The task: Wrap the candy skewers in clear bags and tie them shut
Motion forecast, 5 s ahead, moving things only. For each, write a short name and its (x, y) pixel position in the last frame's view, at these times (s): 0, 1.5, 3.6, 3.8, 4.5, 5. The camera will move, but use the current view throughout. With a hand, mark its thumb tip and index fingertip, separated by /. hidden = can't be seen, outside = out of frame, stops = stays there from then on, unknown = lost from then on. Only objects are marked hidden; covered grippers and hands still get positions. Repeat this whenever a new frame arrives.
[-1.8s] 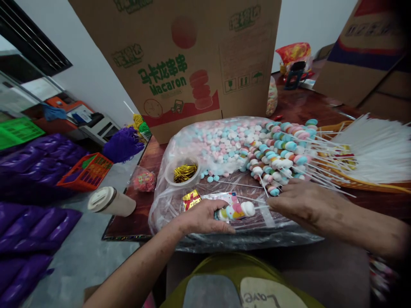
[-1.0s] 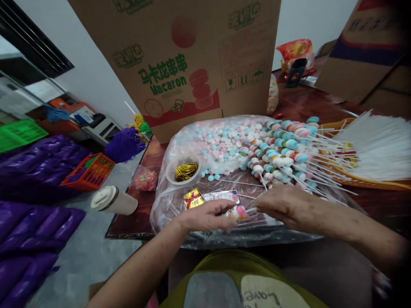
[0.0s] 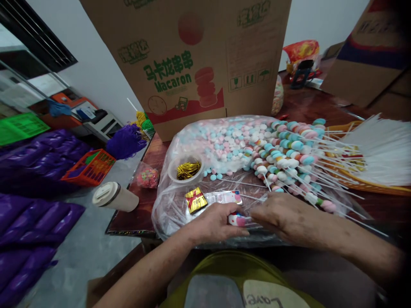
pastel candy skewer: (232, 220) (216, 219) hidden (167, 214) (194, 230) (197, 236)
clear printed candy bag: (235, 220) (216, 219) hidden (167, 215) (193, 231) (196, 238)
gold twist tie: hidden hidden hidden (175, 186) (197, 208) (203, 216)
left hand: (250, 236)/(244, 225) (232, 211)/(228, 220) unknown
right hand: (261, 219)/(266, 228) (226, 202)/(228, 208) (179, 167)/(184, 168) (174, 188)/(182, 193) (194, 210)/(209, 215) (203, 220)/(209, 230)

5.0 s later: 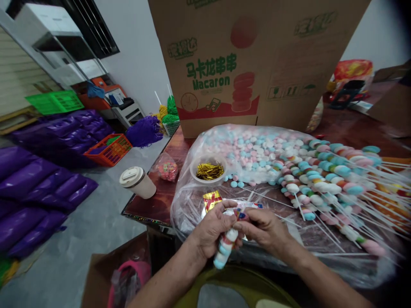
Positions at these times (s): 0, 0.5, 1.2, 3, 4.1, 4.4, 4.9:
pastel candy skewer: (227, 242) (229, 240) (233, 224) hidden hidden hidden hidden
clear printed candy bag: (226, 244) (228, 241) (236, 222) hidden hidden hidden hidden
clear printed candy bag: hidden hidden hidden (251, 203) (269, 209) (261, 206) (266, 210)
left hand: (236, 220)/(236, 210) (242, 207)/(240, 218) unknown
right hand: (236, 227)/(240, 240) (245, 217)/(243, 224) (235, 220)/(239, 233) (348, 248)/(344, 235) (300, 195)/(306, 215) (282, 202)/(277, 203) (281, 211)/(280, 213)

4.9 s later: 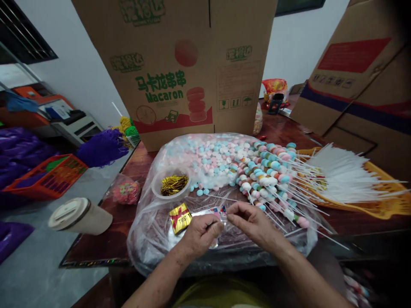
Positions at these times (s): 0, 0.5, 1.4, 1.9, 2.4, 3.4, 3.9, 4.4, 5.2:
clear printed candy bag: (220, 217) (216, 215) (214, 215) (208, 212) (214, 218) (219, 228) (204, 211) (216, 205) (214, 213)
pastel candy skewer: hidden hidden hidden (266, 190) (260, 222) (260, 231) (265, 233) (241, 219) (267, 201)
left hand: (221, 224)/(218, 236) (213, 224)/(214, 228) (202, 220)/(206, 224) (195, 218)/(201, 216) (204, 220)/(205, 226) (209, 228)/(212, 234) (200, 216)/(208, 227) (212, 213)/(219, 211) (198, 218)/(208, 211)
right hand: (229, 216)/(231, 217) (222, 214)/(225, 214) (263, 185)/(265, 189) (295, 210)/(284, 203) (309, 227)/(280, 218) (300, 237)/(279, 234) (301, 245)/(287, 244) (268, 235)/(258, 235) (308, 222)/(292, 208)

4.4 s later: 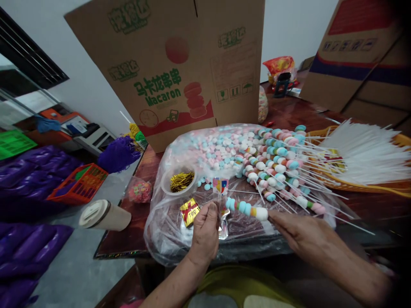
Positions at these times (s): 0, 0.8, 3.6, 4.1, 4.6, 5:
clear printed candy bag: (219, 197) (217, 205) (234, 231) (234, 220) (235, 223) (232, 229)
pastel candy skewer: (248, 209) (270, 189) (249, 230) (246, 225) (244, 221) (247, 226)
left hand: (216, 204)/(223, 203) (201, 210)/(211, 203) (254, 261)/(243, 248) (243, 228)/(233, 219) (251, 247)/(241, 227) (250, 269)/(238, 245)
right hand: (276, 223)/(266, 224) (315, 206)/(295, 193) (287, 224)/(276, 233) unknown

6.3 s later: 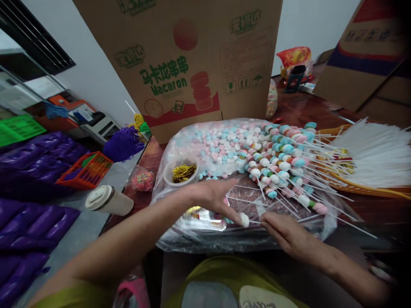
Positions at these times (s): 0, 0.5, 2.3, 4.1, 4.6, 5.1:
clear printed candy bag: (222, 209) (215, 216) hidden (213, 186) (220, 224) (220, 214)
pastel candy skewer: (232, 216) (226, 216) (213, 196) (213, 186) (216, 227) (218, 219)
left hand: (240, 228)/(241, 192) (216, 238)/(216, 225) unknown
right hand: (264, 224)/(267, 234) (268, 223)/(261, 225) (240, 220)/(235, 219) (243, 202)/(244, 211) (243, 201)/(250, 210) (226, 204)/(228, 203)

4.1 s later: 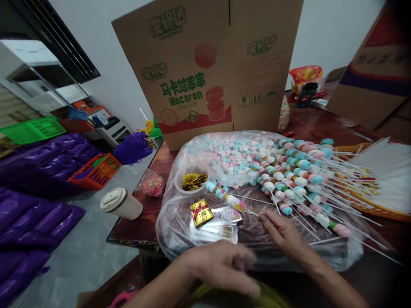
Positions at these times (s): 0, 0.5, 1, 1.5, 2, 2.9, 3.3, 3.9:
clear printed candy bag: (226, 197) (236, 238) (235, 227) (222, 249) (202, 244) (172, 236) (172, 238) (210, 252)
pastel candy skewer: (226, 197) (232, 241) (233, 232) (222, 251) (201, 244) (172, 235) (172, 236) (210, 252)
right hand: (259, 216)/(259, 225) (260, 215)/(267, 225) (242, 217)/(243, 215) (243, 213)/(238, 213) (226, 240)/(226, 250) unknown

